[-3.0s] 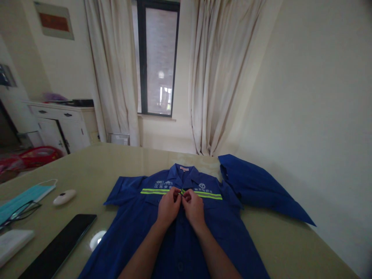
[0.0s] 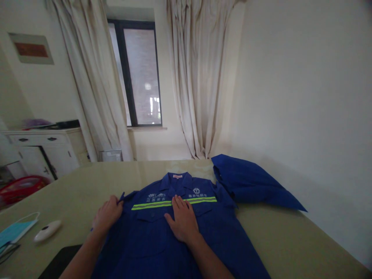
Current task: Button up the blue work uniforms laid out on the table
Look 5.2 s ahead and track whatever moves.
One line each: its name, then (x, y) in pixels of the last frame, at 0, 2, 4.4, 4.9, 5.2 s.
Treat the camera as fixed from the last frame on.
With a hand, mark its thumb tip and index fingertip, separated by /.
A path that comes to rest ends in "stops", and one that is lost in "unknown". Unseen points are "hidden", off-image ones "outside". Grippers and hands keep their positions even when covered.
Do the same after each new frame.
blue work shirt with reflective stripe: (171, 234) (179, 236) (175, 240) stops
left hand: (122, 200)/(120, 204) (185, 242)/(186, 222) (124, 190)/(125, 191) (107, 190)/(107, 194) (107, 193)/(101, 195)
right hand: (167, 214)/(170, 198) (236, 190)/(234, 181) (205, 218)/(206, 202) stops

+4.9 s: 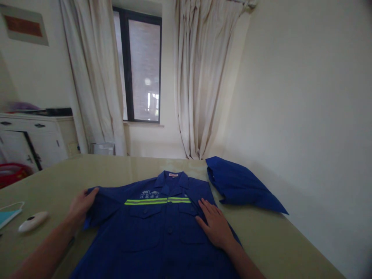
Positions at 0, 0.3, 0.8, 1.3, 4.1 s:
blue work shirt with reflective stripe: (166, 234) (165, 235) (169, 238) (168, 230) (169, 244)
left hand: (101, 183)/(99, 188) (100, 186)/(92, 188) (150, 197)/(151, 191) (142, 203)/(141, 191) unknown
right hand: (196, 217)/(198, 201) (196, 217)/(198, 202) (196, 217)/(199, 201) (193, 203)/(194, 191) (244, 268)/(236, 260)

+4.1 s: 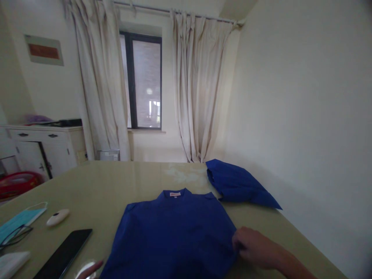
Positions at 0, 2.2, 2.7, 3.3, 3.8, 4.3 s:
blue work shirt with reflective stripe: (173, 237) (208, 241) (241, 183) (237, 177) stops
right hand: (239, 254)/(232, 248) (222, 227)/(214, 225) (233, 160)/(233, 159) (202, 225)/(198, 215) (200, 253)/(193, 245) (195, 251)/(195, 248)

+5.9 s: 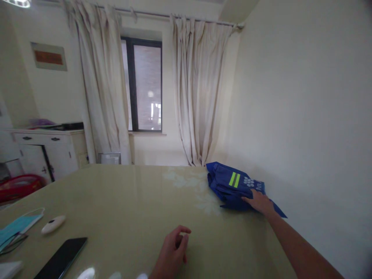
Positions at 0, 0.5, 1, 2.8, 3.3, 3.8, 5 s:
blue work shirt with reflective stripe: (238, 184) (237, 184) (236, 191) hidden (203, 183) (183, 230) (187, 204)
folded plain blue work garment: (239, 202) (239, 202) (223, 205) (167, 216) (145, 186) stops
left hand: (189, 233)/(190, 235) (189, 233)/(190, 237) (190, 235)/(191, 238) (161, 230)/(162, 226) (166, 198)/(164, 192) (140, 226)/(134, 209) unknown
right hand: (244, 196)/(250, 190) (246, 192)/(246, 193) (230, 199)/(230, 201) unknown

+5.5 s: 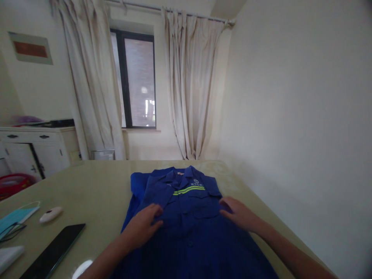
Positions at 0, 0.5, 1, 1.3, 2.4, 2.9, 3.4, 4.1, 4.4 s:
blue work shirt with reflective stripe: (187, 226) (184, 221) (185, 218) (184, 214) (176, 208) (180, 208) (178, 195) stops
left hand: (160, 222)/(163, 214) (118, 191)/(116, 188) (153, 186)/(152, 177) (152, 179)/(153, 178) (180, 260)/(184, 253) (187, 263)/(193, 242) (175, 207)/(179, 210) (178, 220)/(183, 220) (182, 211)/(184, 219)
right hand: (222, 210)/(219, 206) (231, 183)/(232, 183) (205, 185)/(209, 172) (209, 179)/(209, 179) (186, 202)/(184, 197) (192, 235)/(189, 231) (186, 224)/(188, 218) (192, 223)/(187, 222) (189, 216)/(184, 218)

